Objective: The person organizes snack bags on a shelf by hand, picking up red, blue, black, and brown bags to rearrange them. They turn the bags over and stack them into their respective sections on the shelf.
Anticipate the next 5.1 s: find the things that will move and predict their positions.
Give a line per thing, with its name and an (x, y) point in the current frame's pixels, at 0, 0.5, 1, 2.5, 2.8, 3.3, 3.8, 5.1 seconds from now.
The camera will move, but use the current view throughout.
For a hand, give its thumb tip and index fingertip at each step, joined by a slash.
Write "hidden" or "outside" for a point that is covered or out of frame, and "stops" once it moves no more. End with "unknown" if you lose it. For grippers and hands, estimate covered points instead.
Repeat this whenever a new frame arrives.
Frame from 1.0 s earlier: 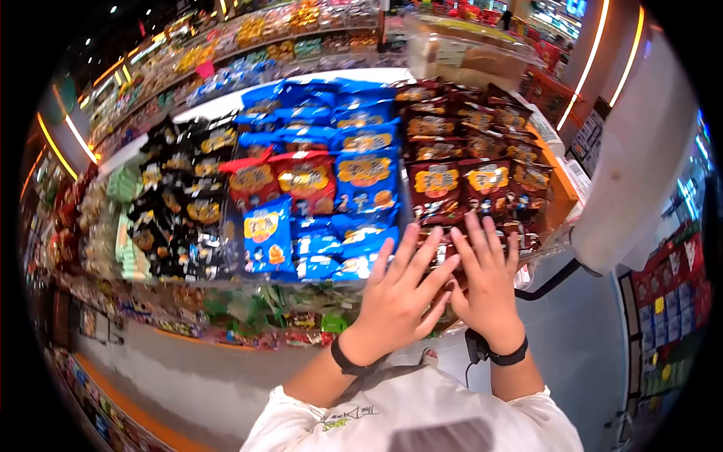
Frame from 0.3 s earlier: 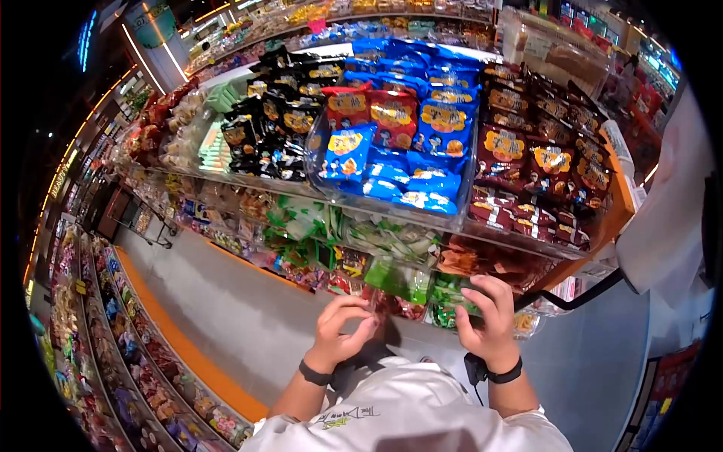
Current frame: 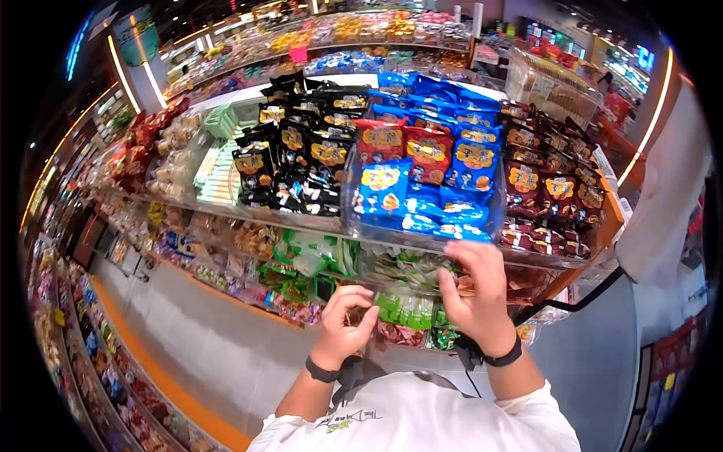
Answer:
blue snack bag: (382, 188) (386, 189) (385, 151) (386, 161) (386, 161) (386, 161) (386, 161) hidden
left hand: (374, 309)/(366, 303) (367, 241)/(375, 225) (373, 198)/(381, 176) (365, 250)/(375, 234) (361, 280)/(367, 275) (380, 336)/(377, 333) (338, 344)/(335, 339) (167, 274)/(169, 271)
right hand: (443, 273)/(450, 251) (394, 191)/(418, 170) (399, 156)/(412, 135) (435, 264)/(431, 251) (448, 299)/(452, 296) (427, 317)/(425, 305) (341, 341)/(333, 323) (166, 260)/(168, 259)

